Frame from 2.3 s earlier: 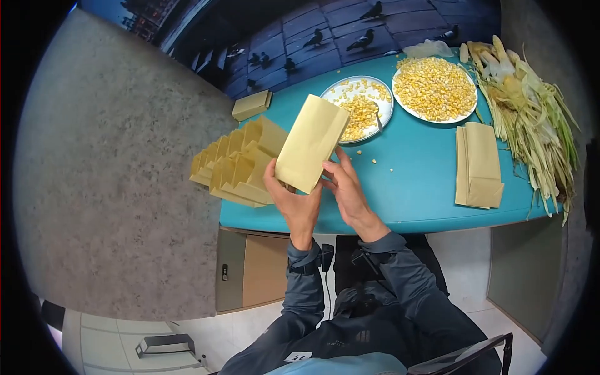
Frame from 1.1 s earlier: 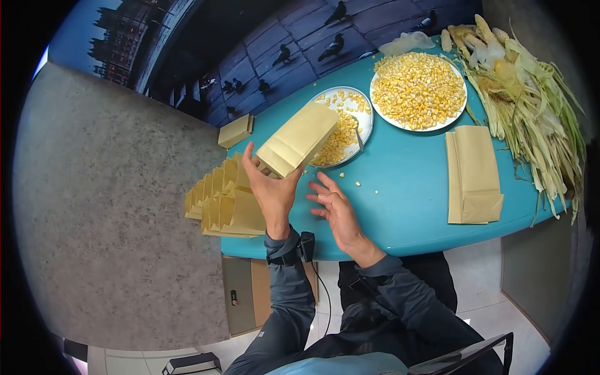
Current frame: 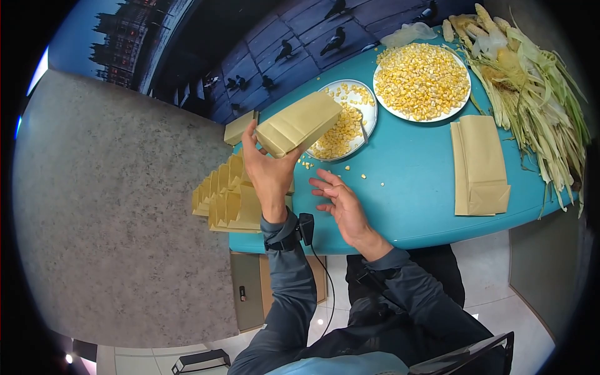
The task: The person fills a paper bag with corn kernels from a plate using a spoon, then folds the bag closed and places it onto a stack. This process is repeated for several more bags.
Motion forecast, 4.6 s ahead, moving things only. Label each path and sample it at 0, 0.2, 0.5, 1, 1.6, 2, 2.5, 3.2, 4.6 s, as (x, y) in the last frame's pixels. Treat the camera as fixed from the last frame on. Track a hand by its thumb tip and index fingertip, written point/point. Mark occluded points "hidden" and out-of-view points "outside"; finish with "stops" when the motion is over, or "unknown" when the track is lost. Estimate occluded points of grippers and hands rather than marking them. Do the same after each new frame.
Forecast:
brown paper bag: (298, 125) (299, 125) (298, 125) (294, 118) (292, 116) (290, 111) (280, 110) (284, 114) (281, 127)
left hand: (301, 144)/(254, 121) (301, 143)/(255, 121) (300, 143)/(256, 120) (297, 129)/(255, 109) (291, 129)/(248, 108) (291, 123)/(246, 105) (282, 120)/(233, 102) (283, 118)/(237, 107) (290, 127)/(237, 114)

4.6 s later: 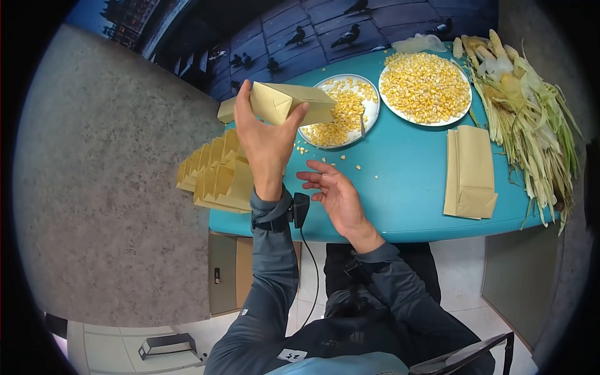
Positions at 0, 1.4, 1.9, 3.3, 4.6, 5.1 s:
brown paper bag: (292, 104) (289, 180) (279, 193) (465, 172) hidden hidden
brown paper bag: hidden (192, 174) (192, 174) (192, 174) (203, 180) (183, 186)
left hand: (302, 106)/(250, 84) (283, 220)/(282, 211) (285, 220)/(288, 212) (458, 234)/(455, 197) (236, 265)/(227, 261) (227, 256)/(213, 251)
right hand: (326, 175)/(308, 164) (288, 212)/(297, 190) (298, 212)/(303, 203) (478, 183)/(480, 158) (192, 178)/(184, 172) (160, 175)/(157, 172)

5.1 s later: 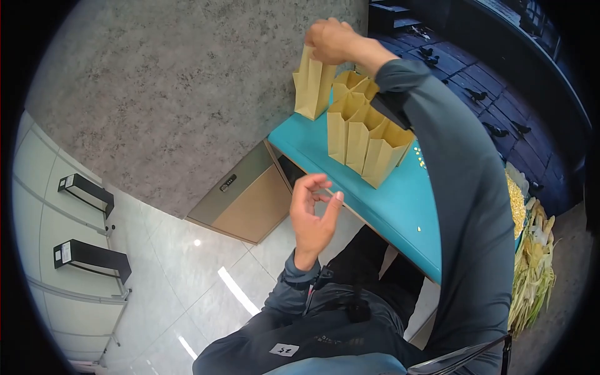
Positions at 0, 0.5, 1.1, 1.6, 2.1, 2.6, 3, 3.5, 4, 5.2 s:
brown paper bag: (315, 82) (387, 149) (455, 166) (465, 157) (466, 154) (470, 148) (472, 150) (474, 150) (478, 150) (488, 150)
left hand: (340, 196)/(328, 179) (399, 201)/(370, 153) (449, 188)/(435, 157) (464, 173)/(452, 143) (466, 165)/(453, 137) (470, 160)/(458, 127) (473, 159)/(461, 125) (476, 157)/(464, 121) (483, 152)/(473, 116) (489, 156)/(479, 114)
right hand: (321, 53)/(314, 47) (434, 117)/(425, 97) (483, 208)/(495, 202) (479, 216)/(486, 208) (481, 219)/(486, 211) (480, 219)/(483, 212) (479, 220)/(480, 213) (480, 220)/(479, 214) stops

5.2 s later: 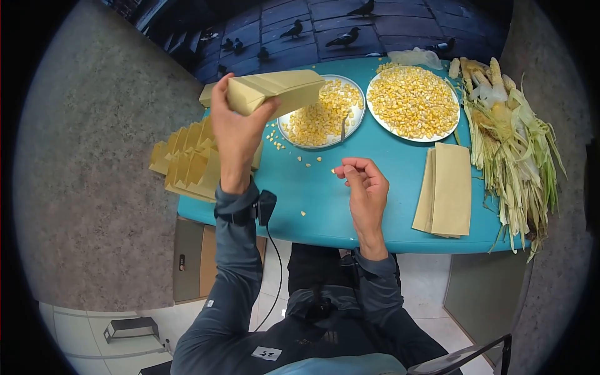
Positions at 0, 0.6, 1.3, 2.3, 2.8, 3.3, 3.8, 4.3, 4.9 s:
brown paper bag: (276, 93) (269, 108) (279, 179) (257, 181) (278, 178) (375, 198) (202, 245) stops
metal spoon: (343, 128) (343, 128) (343, 128) (343, 128) (343, 128) (343, 128) (343, 128) (347, 121) (317, 106)
left hand: (275, 100)/(236, 76) (275, 111)/(239, 90) (271, 211)/(262, 186) (270, 212)/(264, 192) (268, 210)/(266, 199) (278, 214)/(276, 207) (270, 222)/(267, 216) (247, 230)/(244, 226) (254, 227)/(252, 224)
right hand: (347, 163)/(343, 161) (342, 170)/(337, 165) (292, 197)/(308, 166) (285, 196)/(291, 180) (335, 193)/(347, 165) (443, 199)/(463, 172) (334, 143)/(343, 133) (344, 131)/(350, 134) (326, 105)/(321, 105)

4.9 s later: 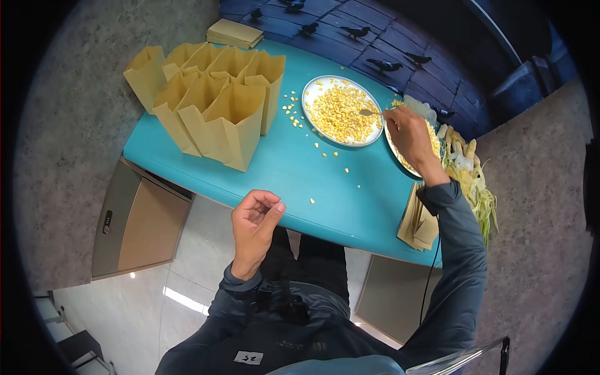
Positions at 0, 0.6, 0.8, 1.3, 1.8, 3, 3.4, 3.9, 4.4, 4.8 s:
brown paper bag: (145, 78) (145, 78) (145, 78) (145, 78) (145, 78) (145, 78) (145, 78) (145, 78) (145, 78) (142, 94)
metal spoon: (371, 112) (350, 104) (347, 99) (351, 99) (341, 111) (363, 110) (380, 133) (369, 129) stops
left hand: (282, 205)/(278, 200) (278, 206)/(273, 202) (275, 205)/(271, 201) (282, 209)/(277, 206) (282, 213)/(277, 209) (286, 219)/(282, 215) (290, 217)/(285, 213) (263, 235)/(259, 231) (254, 261)/(247, 255) (196, 268)/(189, 263)
right hand: (390, 120)/(386, 117) (362, 113)/(359, 110) (359, 106)/(355, 103) (365, 108)/(361, 107) (358, 117)/(354, 115) (375, 118)/(372, 116) (396, 130)/(396, 132) (380, 129)/(388, 138) (163, 58)/(168, 47) (131, 81)/(139, 76)

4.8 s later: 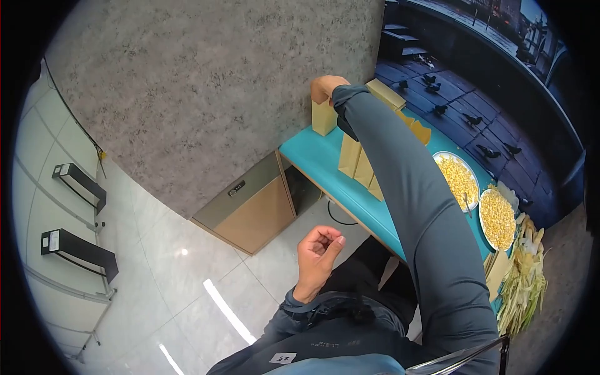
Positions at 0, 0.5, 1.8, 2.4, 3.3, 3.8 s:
brown paper bag: (323, 112) (315, 115) (445, 180) (450, 172) (457, 168) (465, 166)
left hand: (343, 239)/(338, 234) (333, 194)/(317, 175) (440, 205)/(432, 172) (455, 191)/(445, 159) (467, 180)/(461, 150) (476, 175)/(471, 147)
right hand: (322, 99)/(326, 99) (323, 89)/(327, 84) (457, 207)/(454, 195) (456, 213)/(444, 201) (461, 222)/(453, 206) (461, 222)/(452, 206)

